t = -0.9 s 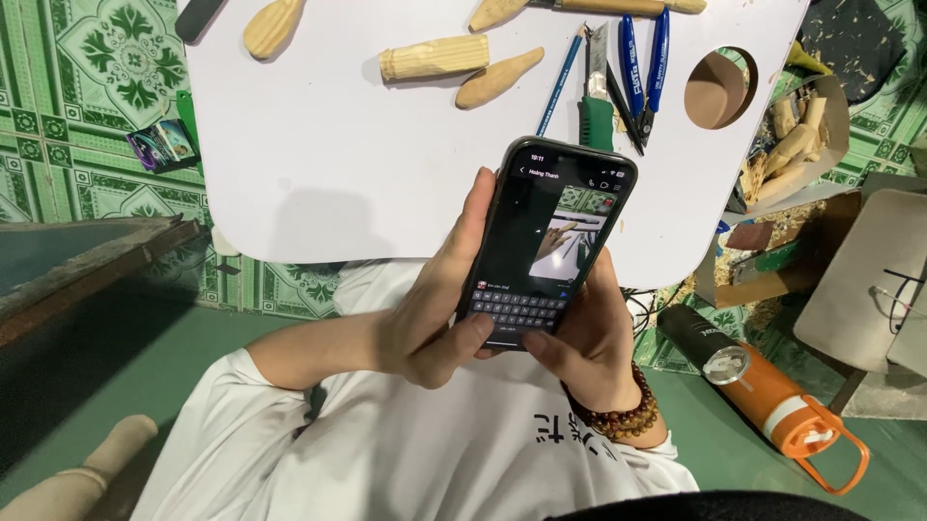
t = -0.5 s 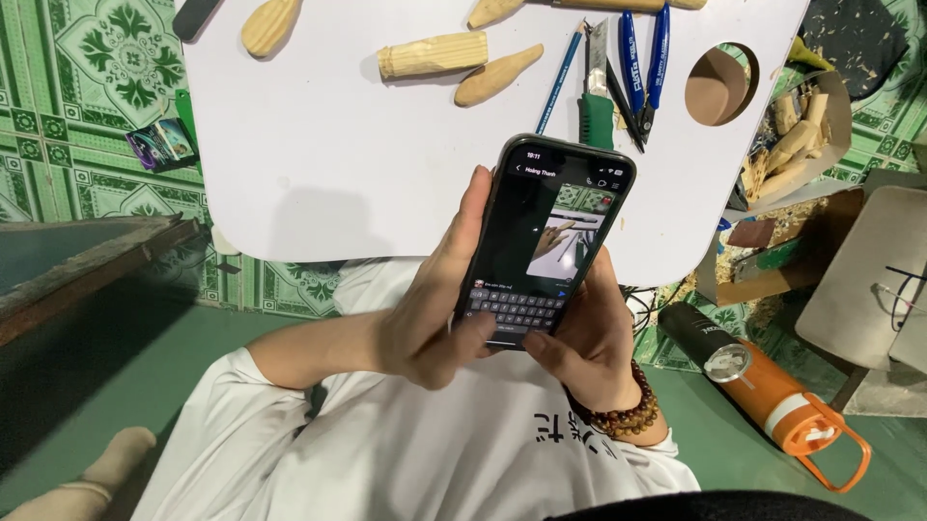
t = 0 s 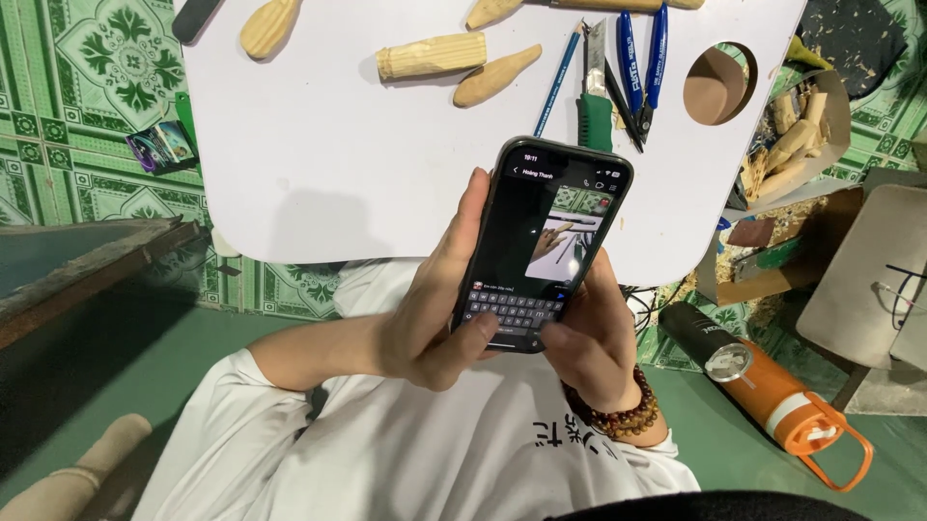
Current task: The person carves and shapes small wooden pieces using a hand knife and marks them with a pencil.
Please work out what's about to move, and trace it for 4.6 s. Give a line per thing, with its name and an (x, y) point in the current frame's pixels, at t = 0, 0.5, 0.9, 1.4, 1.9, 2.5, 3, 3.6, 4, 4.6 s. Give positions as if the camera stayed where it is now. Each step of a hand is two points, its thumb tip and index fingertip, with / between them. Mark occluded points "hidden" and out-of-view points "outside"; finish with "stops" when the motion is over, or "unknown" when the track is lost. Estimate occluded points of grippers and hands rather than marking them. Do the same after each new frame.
left hand: (496, 317)/(470, 176) (485, 318)/(464, 180) (500, 318)/(462, 181) (505, 328)/(464, 182) (484, 337)/(467, 176) (482, 338)/(476, 180) (491, 343)/(485, 193) (490, 340)/(483, 186) (487, 333)/(474, 186) (485, 318)/(478, 177)
right hand: (549, 321)/(555, 236) (523, 331)/(548, 240) (530, 329)/(548, 243) (529, 322)/(549, 241) (521, 338)/(551, 234) (537, 328)/(553, 232) (552, 300)/(553, 231) (573, 297)/(555, 228) (549, 326)/(551, 240) (517, 338)/(555, 233)

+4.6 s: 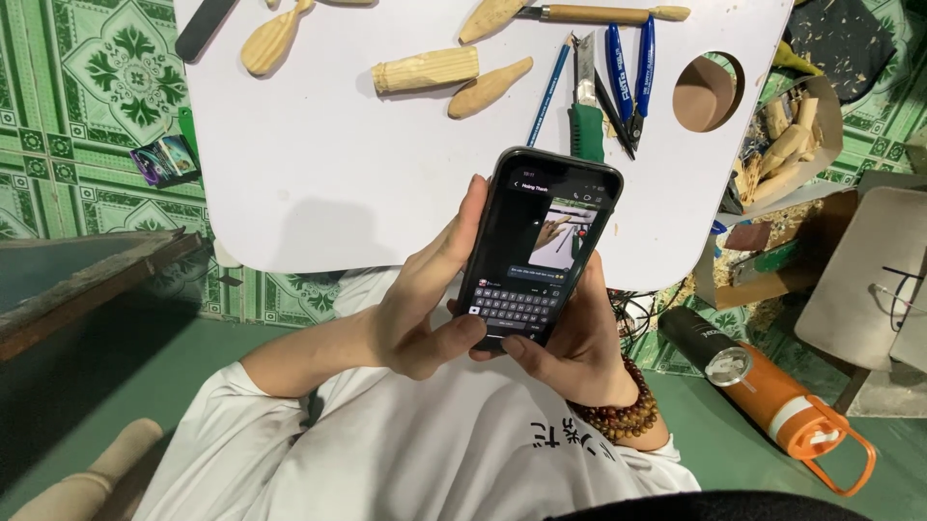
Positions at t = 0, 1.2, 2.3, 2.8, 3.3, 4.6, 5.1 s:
black smartphone: (537, 250) (579, 208) hidden hidden hidden hidden hidden
green-handled utility knife: (585, 113) (585, 113) (585, 113) (585, 113) (589, 116) (619, 121) (603, 117)
slim tapered wooden piece: (488, 88) (488, 88) (505, 73) (520, 86) (523, 67) (537, 82) (562, 56)
left hand: (477, 323)/(469, 187) (526, 276)/(528, 173) (507, 99)/(499, 54) (538, 95)/(527, 73) (549, 91)/(557, 68) (608, 87)/(550, 90) (598, 110)/(561, 80)
right hand: (510, 342)/(546, 240) (531, 261)/(638, 171) (640, 278)/(676, 293) (769, 266)/(793, 269) (576, 157)/(612, 133) (605, 150)/(654, 86) (594, 155)/(628, 83)

